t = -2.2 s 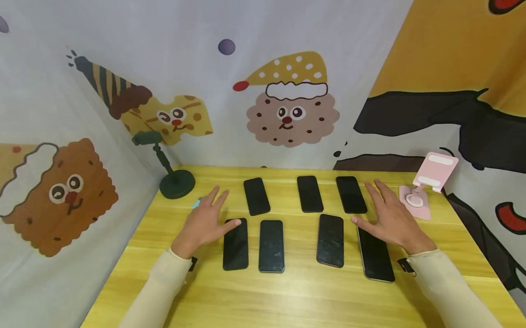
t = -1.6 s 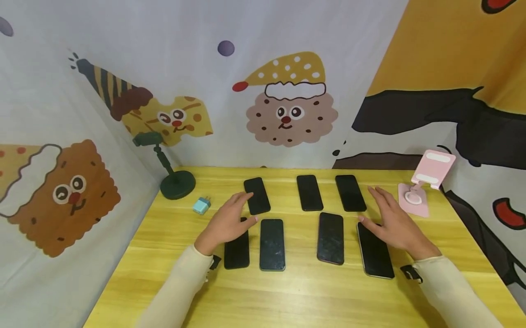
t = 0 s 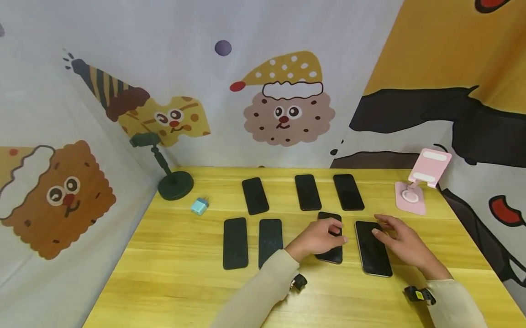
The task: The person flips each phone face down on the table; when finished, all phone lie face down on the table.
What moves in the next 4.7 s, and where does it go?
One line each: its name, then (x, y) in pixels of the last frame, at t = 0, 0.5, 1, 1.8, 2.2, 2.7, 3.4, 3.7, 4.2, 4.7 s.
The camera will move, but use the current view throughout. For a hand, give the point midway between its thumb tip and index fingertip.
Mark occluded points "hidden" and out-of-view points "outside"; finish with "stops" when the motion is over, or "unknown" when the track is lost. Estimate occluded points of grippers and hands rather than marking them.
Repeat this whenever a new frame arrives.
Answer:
white phone: (373, 249) (373, 249) (375, 245) (378, 243) (383, 242) (386, 242) (388, 239) (387, 239) (382, 241) (380, 242)
left hand: (348, 234) (362, 236) (370, 236) (371, 231) (383, 235) (386, 238) (380, 240) (377, 240) stops
right hand: (377, 224) (381, 231) (383, 235) (379, 234) (378, 233) (389, 231) (399, 228) (397, 228) (394, 233) (393, 233)

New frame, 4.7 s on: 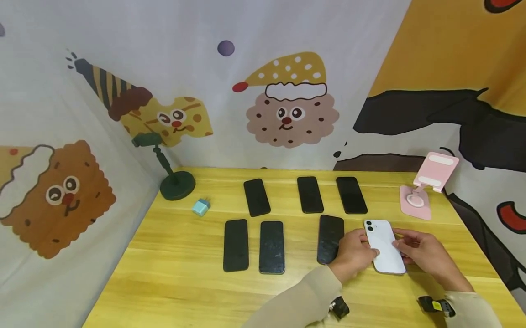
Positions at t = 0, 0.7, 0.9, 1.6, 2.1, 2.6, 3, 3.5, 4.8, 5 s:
pink phone: (330, 239) (330, 239) (330, 239) (330, 239) (330, 239) (331, 240) (331, 240) (334, 239) (347, 239) (345, 237)
left hand: (378, 244) (374, 239) (366, 235) (325, 224) (324, 226) (325, 225) (324, 224) (333, 228) (337, 231) (337, 232)
right hand: (397, 238) (399, 230) (394, 229) (360, 223) (348, 226) (345, 226) (338, 230) (337, 227) (354, 224) (353, 223)

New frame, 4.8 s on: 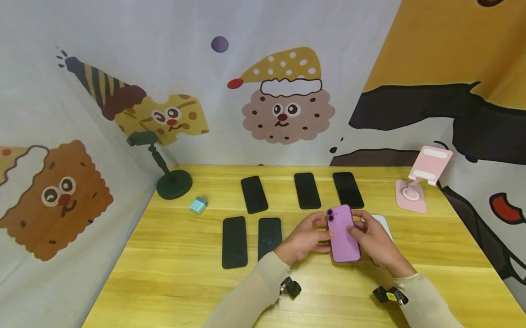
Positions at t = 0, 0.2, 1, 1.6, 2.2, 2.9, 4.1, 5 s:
left hand: (334, 226) (334, 227) (327, 226) (328, 231) (327, 236) (322, 225) (272, 220) (262, 225)
right hand: (350, 219) (349, 218) (347, 224) (347, 225) (349, 229) (346, 222) (299, 216) (284, 229)

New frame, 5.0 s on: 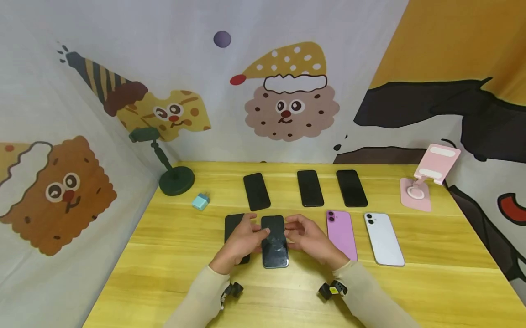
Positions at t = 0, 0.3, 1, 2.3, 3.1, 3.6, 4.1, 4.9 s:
blue phone: (275, 241) (275, 241) (281, 238) (296, 237) stops
left hand: (264, 223) (263, 223) (278, 221) (292, 228) (289, 229) (291, 226) (293, 228) (287, 222)
right hand: (286, 228) (286, 228) (285, 226) (302, 226) (308, 226) (307, 224) (308, 225) (307, 216)

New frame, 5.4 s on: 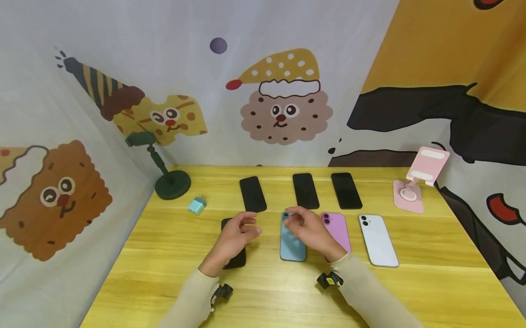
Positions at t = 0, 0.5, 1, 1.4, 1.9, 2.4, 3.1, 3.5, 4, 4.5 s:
black phone: (233, 243) (233, 243) (233, 243) (233, 242) (233, 238) (236, 238) (244, 239) stops
left hand: (259, 222) (234, 224) (227, 226) (221, 226) (221, 222) (233, 222) (245, 231) (244, 229) (238, 230) (242, 229)
right hand: (286, 217) (264, 220) (247, 228) (243, 230) (243, 232) (242, 228) (246, 225) (253, 224) (253, 223) (259, 224)

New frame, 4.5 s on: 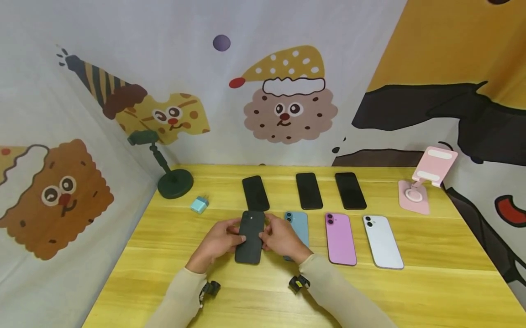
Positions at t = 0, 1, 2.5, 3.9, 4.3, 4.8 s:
black phone: (256, 193) (256, 193) (256, 193) (259, 187) (262, 187) (271, 185)
left hand: (245, 229) (252, 226) (248, 202) (249, 183) (259, 181) (269, 180)
right hand: (262, 225) (268, 224) (264, 200) (268, 187) (267, 182) (272, 178)

